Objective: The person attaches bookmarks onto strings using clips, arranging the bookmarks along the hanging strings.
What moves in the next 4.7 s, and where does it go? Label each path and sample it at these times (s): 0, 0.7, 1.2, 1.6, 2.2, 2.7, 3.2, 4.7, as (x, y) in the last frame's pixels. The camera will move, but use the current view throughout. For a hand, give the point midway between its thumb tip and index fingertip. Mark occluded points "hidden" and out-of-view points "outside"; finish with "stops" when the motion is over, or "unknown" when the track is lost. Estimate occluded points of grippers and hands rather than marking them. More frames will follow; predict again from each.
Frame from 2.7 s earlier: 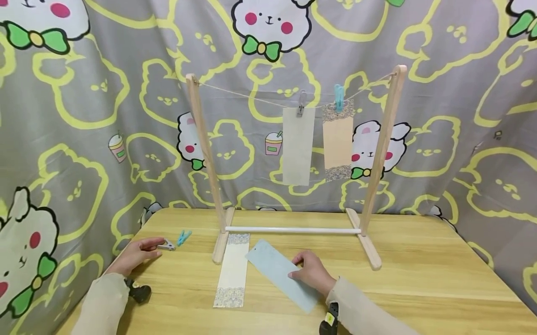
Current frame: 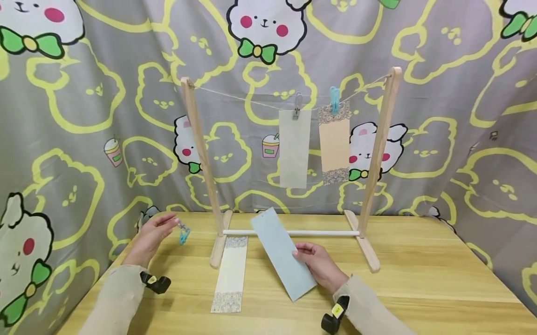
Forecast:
light blue bookmark: (283, 254) (273, 218) (268, 200) (264, 186) (265, 167) (263, 151) stops
gray clip: (183, 227) (214, 200) (228, 172) (232, 150) (237, 115) (240, 89) (255, 87) (260, 105)
left hand: (177, 217) (210, 189) (225, 159) (231, 136) (235, 100) (239, 70) (256, 67) (261, 86)
right hand: (293, 252) (284, 219) (280, 202) (278, 190) (277, 173) (275, 158) stops

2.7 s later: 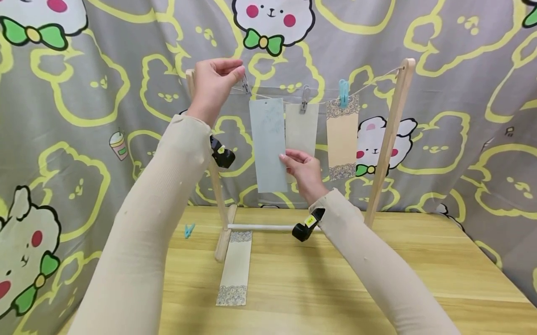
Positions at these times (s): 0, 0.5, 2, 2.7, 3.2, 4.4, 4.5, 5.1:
gray clip: (245, 82) (261, 80) (265, 98) stops
left hand: (245, 63) (263, 60) (267, 79) (257, 85) (238, 115) (186, 206) (183, 209) (180, 226)
right hand: (281, 154) (282, 150) (282, 151) (282, 160) (277, 195) (268, 245) (265, 248) (253, 255)

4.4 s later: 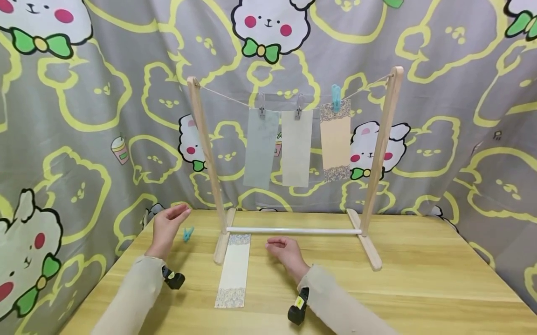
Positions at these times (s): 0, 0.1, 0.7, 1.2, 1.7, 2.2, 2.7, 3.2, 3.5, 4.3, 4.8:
cream bookmark with patterned ends: (234, 270) (234, 270) (234, 270) (234, 270) (233, 269) (231, 269) (230, 268) (233, 269) (238, 267) (248, 227) (240, 202)
turquoise clip: (187, 234) (187, 234) (188, 233) (188, 233) (190, 231) (191, 229) (192, 229) (194, 229) (193, 229) (190, 201) (197, 163)
left hand: (186, 208) (183, 212) (180, 229) (184, 231) (185, 231) (187, 230) (190, 229) (192, 230) (191, 228) (190, 192) (198, 151)
right hand: (266, 246) (263, 250) (252, 256) (249, 257) (248, 256) (245, 256) (242, 258) (244, 259) (248, 254) (259, 218) (252, 193)

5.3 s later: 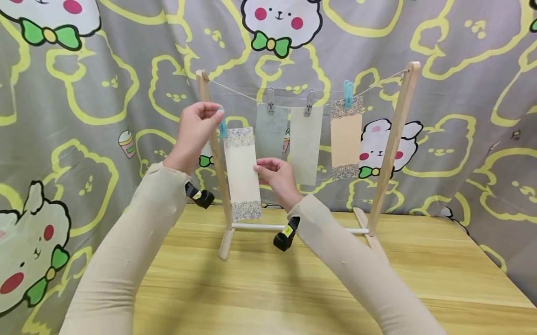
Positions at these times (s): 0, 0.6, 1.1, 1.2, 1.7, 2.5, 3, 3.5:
cream bookmark with patterned ends: (243, 174) (242, 148) (244, 142) (244, 141) (246, 140) (245, 141) (246, 143) (239, 144)
turquoise clip: (222, 127) (235, 86) (239, 79) (239, 79) (240, 88) (243, 94) stops
left hand: (222, 109) (234, 69) (237, 60) (237, 61) (239, 70) (241, 76) stops
right hand: (253, 165) (254, 140) (255, 135) (256, 134) (257, 134) (257, 134) (258, 135) (259, 139)

